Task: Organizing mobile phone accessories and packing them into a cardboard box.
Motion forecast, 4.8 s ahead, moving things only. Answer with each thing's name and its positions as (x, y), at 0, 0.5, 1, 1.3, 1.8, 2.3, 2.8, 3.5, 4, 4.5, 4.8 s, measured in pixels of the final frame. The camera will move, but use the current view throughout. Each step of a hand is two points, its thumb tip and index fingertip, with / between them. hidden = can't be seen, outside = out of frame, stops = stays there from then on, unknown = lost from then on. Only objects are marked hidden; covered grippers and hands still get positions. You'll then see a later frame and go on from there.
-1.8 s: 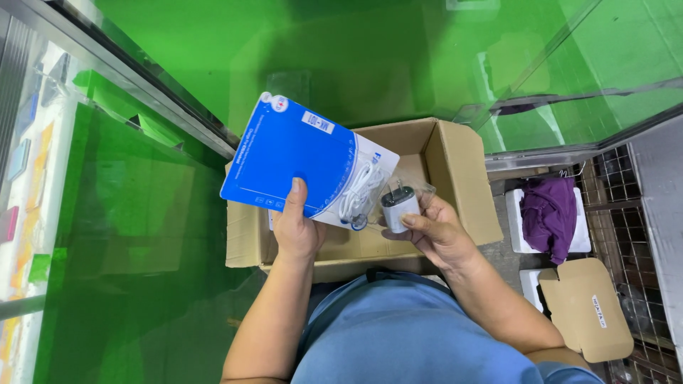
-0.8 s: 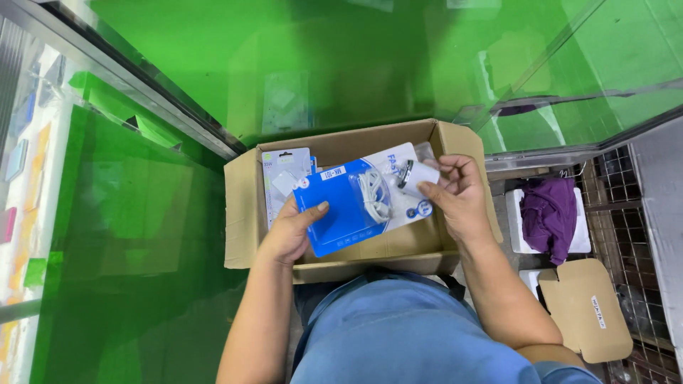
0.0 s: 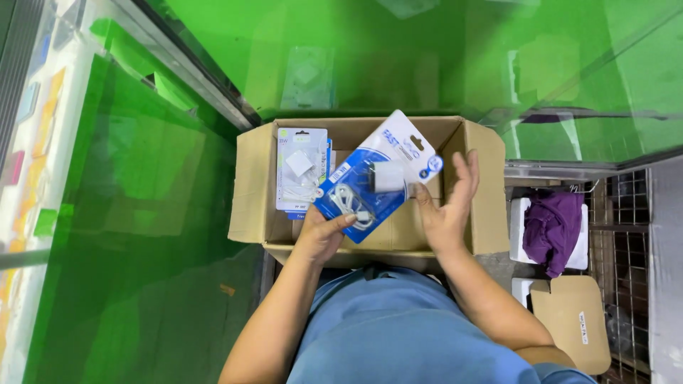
blue Vivo charger blister pack: (378, 177) (376, 179) (360, 177) (348, 171) (351, 171) (348, 177) (329, 180) (296, 159) (288, 168) (271, 162) (271, 162)
lime-green and white charger box: hidden hidden hidden hidden hidden hidden hidden hidden outside (618, 61) (379, 167)
left hand: (356, 220)/(353, 188) (340, 211)/(337, 190) (323, 212)/(314, 192) (311, 212)/(301, 189) (301, 200)/(306, 178) (307, 202)/(313, 188) (297, 208)/(290, 189) (300, 203)/(298, 174) (317, 186)/(316, 156) (360, 190)/(366, 156) (341, 145)/(339, 117)
right hand: (415, 185)/(448, 156) (389, 201)/(386, 194) (382, 189)/(374, 187) (375, 187)/(366, 186) (376, 192)/(373, 175) (378, 192)/(372, 183) (352, 175)/(350, 166) (313, 150)/(320, 137) outside (534, 159)/(608, 154) (369, 230)/(410, 206)

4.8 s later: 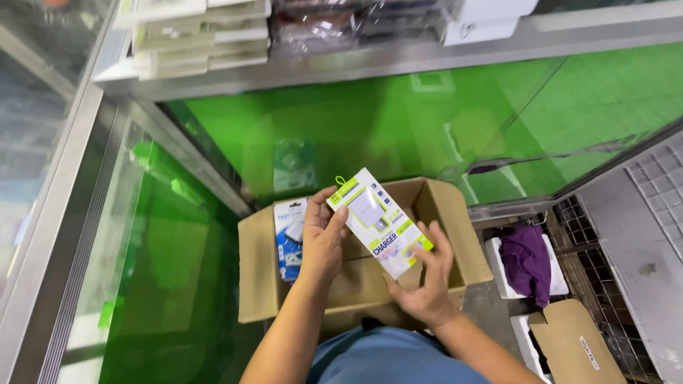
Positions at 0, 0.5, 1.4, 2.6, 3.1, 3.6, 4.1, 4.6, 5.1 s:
lime-green and white charger box: (380, 222) (357, 247) (342, 253) (363, 261) (365, 250) (339, 266) (352, 247) (343, 245) (343, 269)
pink earbuds box: (493, 5) hidden hidden hidden hidden hidden hidden hidden outside
left hand: (344, 212)/(336, 192) (339, 250)/(321, 238) (322, 263)/(302, 263) (349, 276)/(336, 261) (346, 267)/(328, 242) (325, 258)/(309, 247) (326, 294)/(308, 268) (323, 285)/(308, 261) (375, 229)/(370, 201)
right hand: (385, 276)/(415, 245) (375, 276)/(391, 236) (366, 273)/(366, 232) (358, 262)/(380, 229) (360, 262)/(384, 226) (352, 286)/(354, 254) (356, 250)/(356, 253) (351, 221)/(356, 214) (445, 32)/outside

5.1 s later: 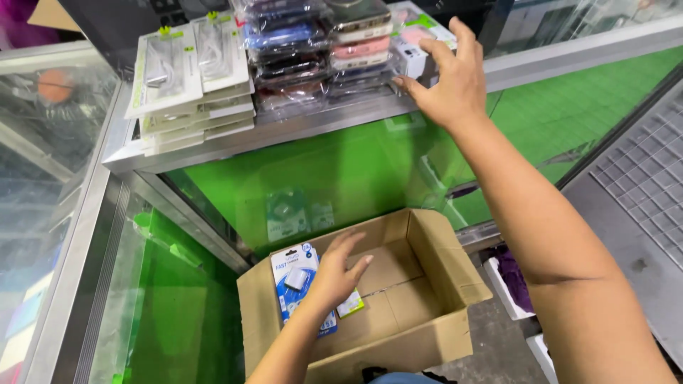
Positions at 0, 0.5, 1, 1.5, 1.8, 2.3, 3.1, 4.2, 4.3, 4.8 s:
pink earbuds box: (422, 41) (440, 188) (326, 259) (327, 270) (334, 268) (345, 270) (373, 271) (349, 282) (347, 280) (347, 289)
left hand: (370, 261)/(362, 235) (365, 244)/(367, 205) (323, 260)/(302, 243) (306, 279)/(290, 255) (310, 281)/(293, 257) (322, 287)/(303, 270) (339, 306)/(344, 291) (255, 296)/(257, 299) (249, 298)/(252, 300) (314, 293)/(309, 287)
right hand: (402, 85)/(424, 43) (446, 259)/(469, 240) (357, 333)/(371, 240) (357, 296)/(371, 240) (367, 291)/(374, 240) (377, 288)/(385, 244) (378, 278)/(420, 247) (395, 298)/(384, 248) (395, 297)/(385, 249) (380, 304)/(375, 256)

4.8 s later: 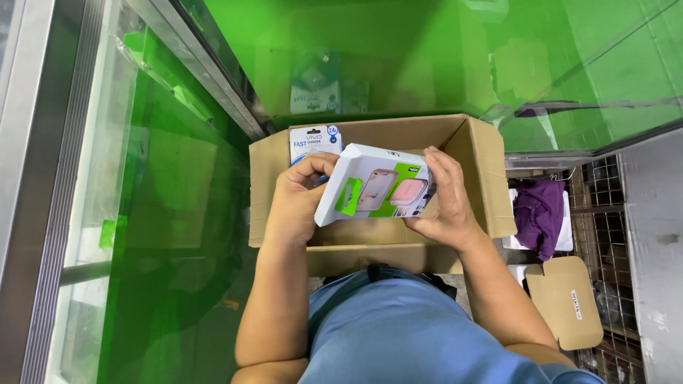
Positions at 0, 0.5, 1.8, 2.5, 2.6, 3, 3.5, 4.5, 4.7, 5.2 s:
pink earbuds box: (379, 186) (375, 168) (410, 199) (403, 200) (403, 200) (418, 208) (414, 206) (412, 213) (410, 217) (412, 219)
left hand: (340, 179)/(336, 172) (375, 192)/(353, 150) (408, 216)/(397, 196) (394, 218)/(406, 213) (396, 218)/(408, 212) (407, 225)/(407, 206) (411, 224)/(412, 213) (404, 217)/(388, 181) (403, 206)/(387, 176) (410, 198)/(395, 176)
right hand: (407, 210)/(427, 158) (389, 223)/(428, 157) (467, 206)/(458, 194) (459, 204)/(452, 196) (456, 203)/(450, 193) (460, 207)/(454, 203) (461, 206)/(456, 204) (419, 224)/(439, 182) (413, 219)/(441, 178) (419, 198)/(431, 178)

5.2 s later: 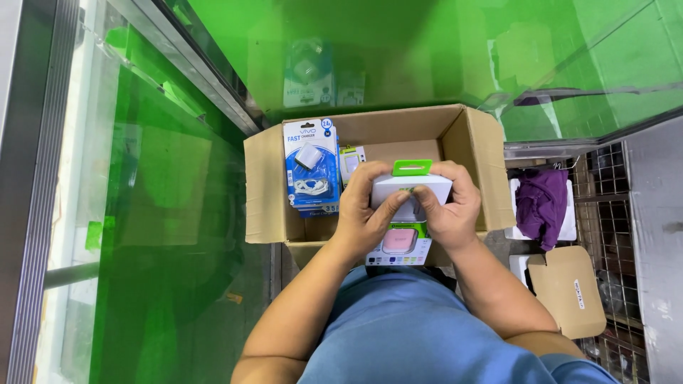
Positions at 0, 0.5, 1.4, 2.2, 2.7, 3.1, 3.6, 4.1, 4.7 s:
pink earbuds box: (406, 213) (401, 168) (386, 182) (349, 139) stops
blue earbuds box: hidden hidden outside (574, 51) (399, 145) (396, 160) (397, 178) (403, 184) (401, 187)
left hand: (405, 191)/(389, 169) (357, 177)/(348, 166) (374, 210)/(371, 202) (418, 142)/(431, 132) (379, 131)/(367, 94) (348, 170)/(340, 137) (342, 197)/(336, 169) (350, 198)/(350, 180) (351, 209)/(344, 191)
right hand: (414, 191)/(427, 171) (408, 174)/(408, 164) (374, 147)/(383, 138) (549, 135)/(635, 105) (416, 214)/(460, 145) (420, 184)/(432, 160) (428, 184)/(433, 160) (437, 186)/(441, 163) (431, 185)/(430, 163)

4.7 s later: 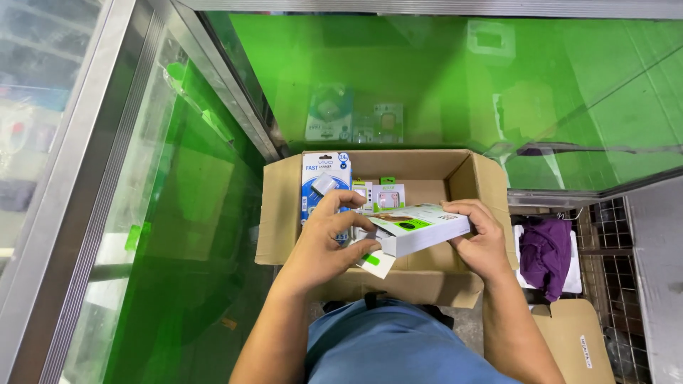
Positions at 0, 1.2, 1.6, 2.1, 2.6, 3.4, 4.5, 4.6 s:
blue earbuds box: (414, 228) (405, 233) (407, 229) (397, 221) (403, 214) (408, 234) (388, 246) (385, 245)
left hand: (377, 247)/(371, 230) (367, 224)/(361, 219) (377, 274)/(394, 210) (393, 250)/(366, 191) (396, 229)/(356, 195) (409, 239)/(394, 198) (377, 216)/(369, 200) (357, 208)/(354, 196)
right hand: (446, 229)/(447, 209) (442, 249)/(438, 227) (439, 251)/(433, 228) (412, 233)/(386, 229) (420, 220)/(381, 223) (468, 195)/(447, 183) (426, 229)/(417, 206) (445, 220)/(421, 192)

